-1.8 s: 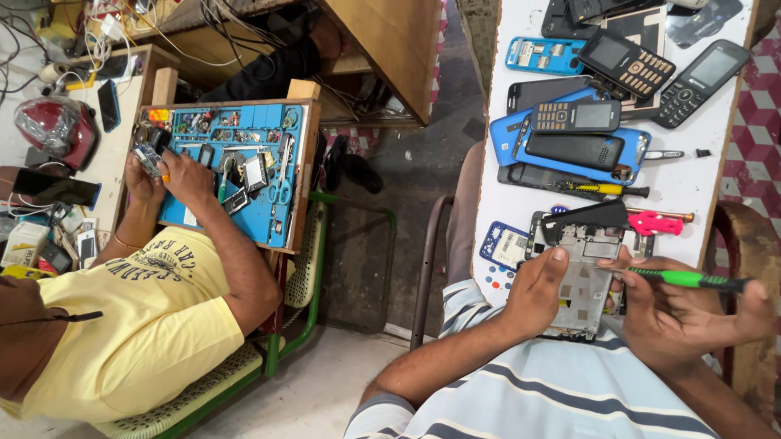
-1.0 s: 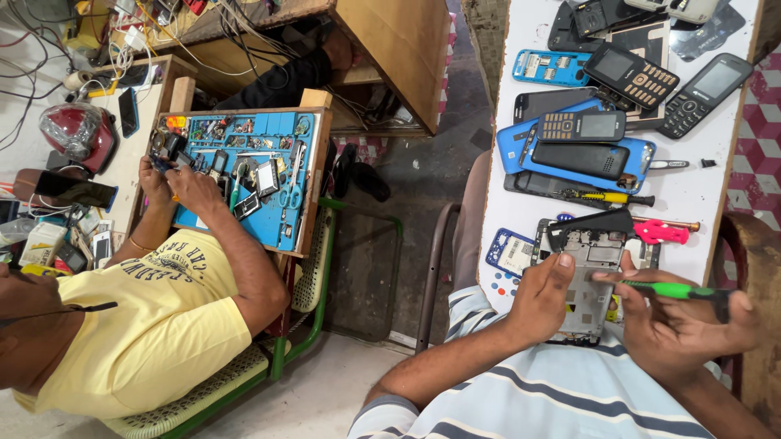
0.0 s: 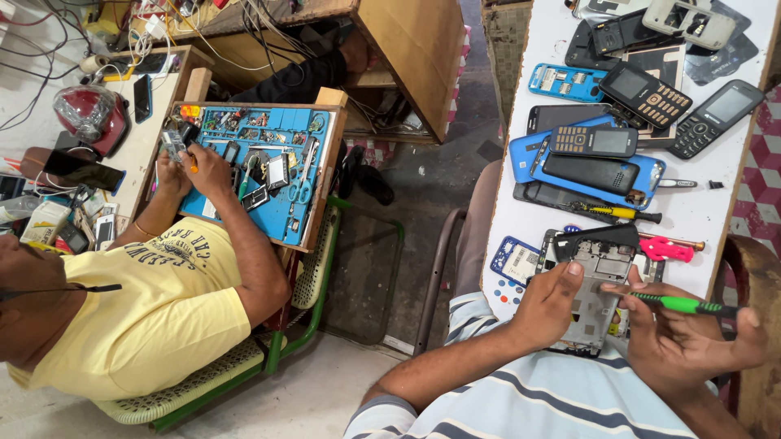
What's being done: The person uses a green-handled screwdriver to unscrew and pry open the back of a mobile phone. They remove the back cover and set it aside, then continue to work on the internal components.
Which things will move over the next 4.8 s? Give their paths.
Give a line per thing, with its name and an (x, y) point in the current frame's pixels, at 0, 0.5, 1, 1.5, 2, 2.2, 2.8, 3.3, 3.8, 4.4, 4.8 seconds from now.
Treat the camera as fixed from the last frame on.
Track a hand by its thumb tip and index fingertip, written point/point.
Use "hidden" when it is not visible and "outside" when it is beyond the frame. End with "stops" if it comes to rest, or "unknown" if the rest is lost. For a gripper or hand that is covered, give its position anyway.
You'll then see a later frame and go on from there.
green-handled screwdriver: (679, 304) (680, 302) (688, 297) (686, 305) (693, 304) (689, 305) (769, 298) (758, 305) (713, 326) outside outside
opened smartphone with grey metal frame: (588, 298) (588, 297) (593, 293) (580, 297) (586, 298) (588, 296) (584, 292) (581, 289) (577, 290) (582, 295) (565, 278)
left hand: (575, 264)/(580, 292) (575, 264)/(573, 293) (574, 265)/(588, 283) (559, 267)/(554, 293) (562, 267)/(571, 294) (564, 264)/(579, 285) (579, 261)/(609, 274) (591, 275)/(608, 272) (595, 290)/(600, 273) (597, 293)/(611, 276) (590, 274)/(592, 263)
right hand: (635, 296)/(730, 306) (632, 298)/(729, 304) (642, 291)/(743, 298) (640, 295)/(759, 310) (640, 297)/(751, 306) (639, 299)/(741, 298) outside/(769, 278) (755, 312)/(727, 302) (665, 322)/(683, 310) (749, 305)/(763, 294) outside

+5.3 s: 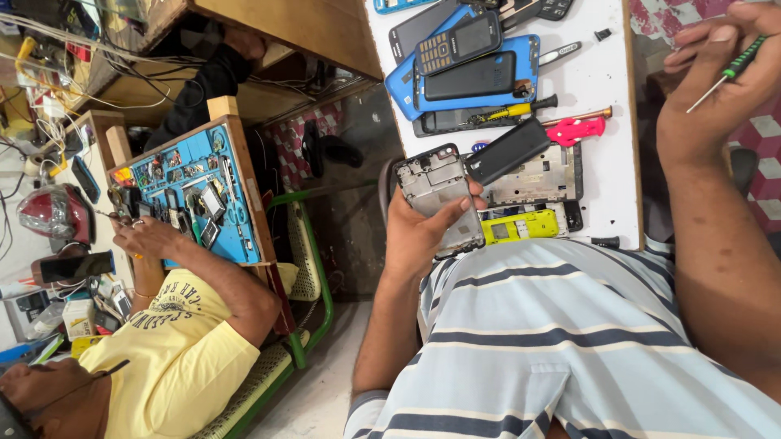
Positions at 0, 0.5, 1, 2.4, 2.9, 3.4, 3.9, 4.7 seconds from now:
green-handled screwdriver: (740, 63) (702, 82) (539, 203) (708, 73) (744, 79) (740, 72) stops
opened smartphone with grey metal frame: (441, 201) (429, 212) (440, 227) (672, 30) (709, 24) (702, 25) (698, 20) (695, 24)
left hand: (468, 201)/(463, 176) (398, 200)/(443, 174) (434, 208)/(430, 176) (410, 142)/(392, 116) (398, 114)/(375, 119) (397, 124)/(393, 119) (407, 178)/(399, 171) (407, 206)/(396, 207)
right hand: (722, 37)/(727, 17) (683, 45)/(658, 51) (511, 220)/(494, 178) (690, 50)/(690, 52) (724, 55)/(722, 53) (717, 52)/(717, 47) (712, 48)/(715, 47) (707, 52)/(711, 50)

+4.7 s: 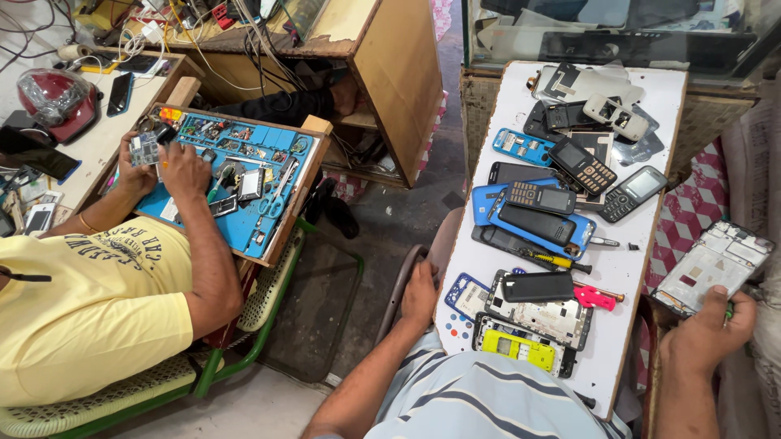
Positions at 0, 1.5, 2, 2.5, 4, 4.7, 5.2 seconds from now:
green-handled screwdriver: (729, 312) (728, 312) (680, 370) (586, 330) (604, 320) (628, 320) (636, 322)
opened smartphone with grey metal frame: (713, 271) (712, 270) (666, 307) (525, 320) (531, 319) (536, 316) (539, 328)
left hand: (447, 276)/(433, 273) (431, 262)/(433, 260) (536, 304)/(538, 275) (529, 303)/(551, 281) (517, 276)/(559, 302) (516, 271)/(552, 290) (514, 286)/(538, 302)
right hand: (715, 292)/(718, 292) (716, 291)/(720, 288) (672, 332)/(661, 329) (556, 330)/(565, 313) (627, 326)/(589, 313) (679, 315)/(604, 347) (704, 331)/(610, 339)

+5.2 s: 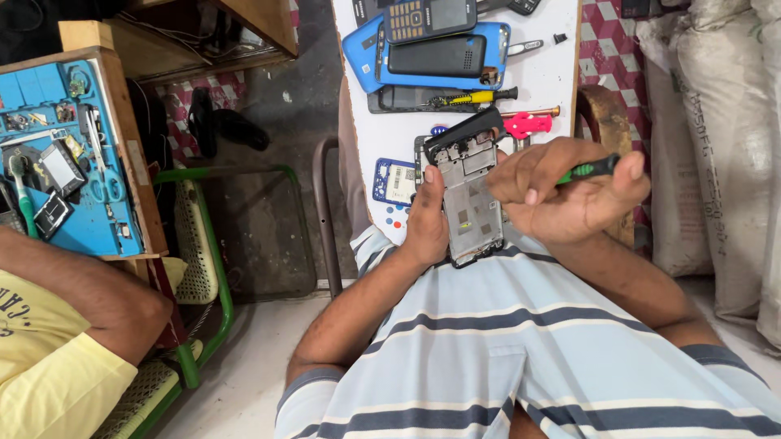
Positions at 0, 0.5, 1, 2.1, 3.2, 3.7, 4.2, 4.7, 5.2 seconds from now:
green-handled screwdriver: (569, 176) (546, 167) hidden (527, 155) (541, 159) (537, 170) (544, 166) (538, 171) (535, 167)
opened smartphone with grey metal frame: (471, 204) (469, 204) (488, 195) (463, 205) (472, 212) stops
left hand: (428, 174)/(461, 172) (448, 180)/(463, 186) (472, 159)/(486, 193) (450, 167)/(459, 193) (446, 180)/(447, 215) (446, 177)/(455, 212) stops
right hand: (649, 159)/(545, 206) (621, 158)/(537, 194) (531, 148)/(551, 164) (578, 146)/(515, 172) (589, 153)/(515, 180) (584, 165)/(513, 183) (589, 167)/(517, 179) (587, 162)/(514, 178) (584, 157)/(514, 173)

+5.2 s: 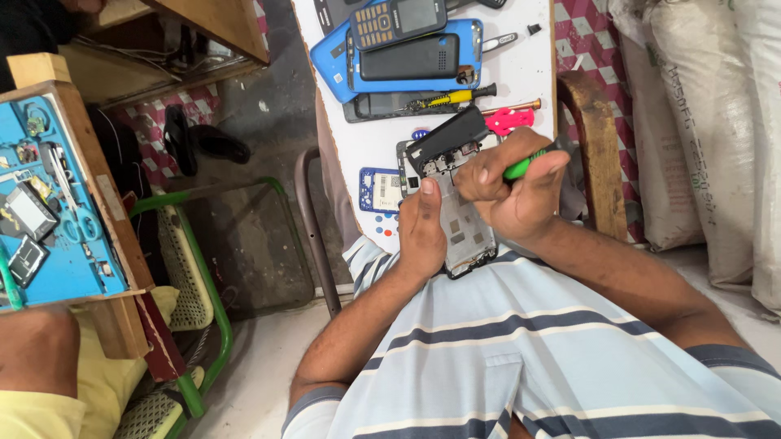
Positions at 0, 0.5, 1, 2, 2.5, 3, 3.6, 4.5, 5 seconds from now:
green-handled screwdriver: (517, 169) (521, 166) (526, 167) (521, 161) (526, 151) (527, 155) (521, 164) stops
left hand: (423, 182)/(444, 214) (423, 182)/(439, 215) (427, 180)/(434, 217) (421, 180)/(427, 218) (418, 181)/(428, 218) (422, 179)/(431, 218) stops

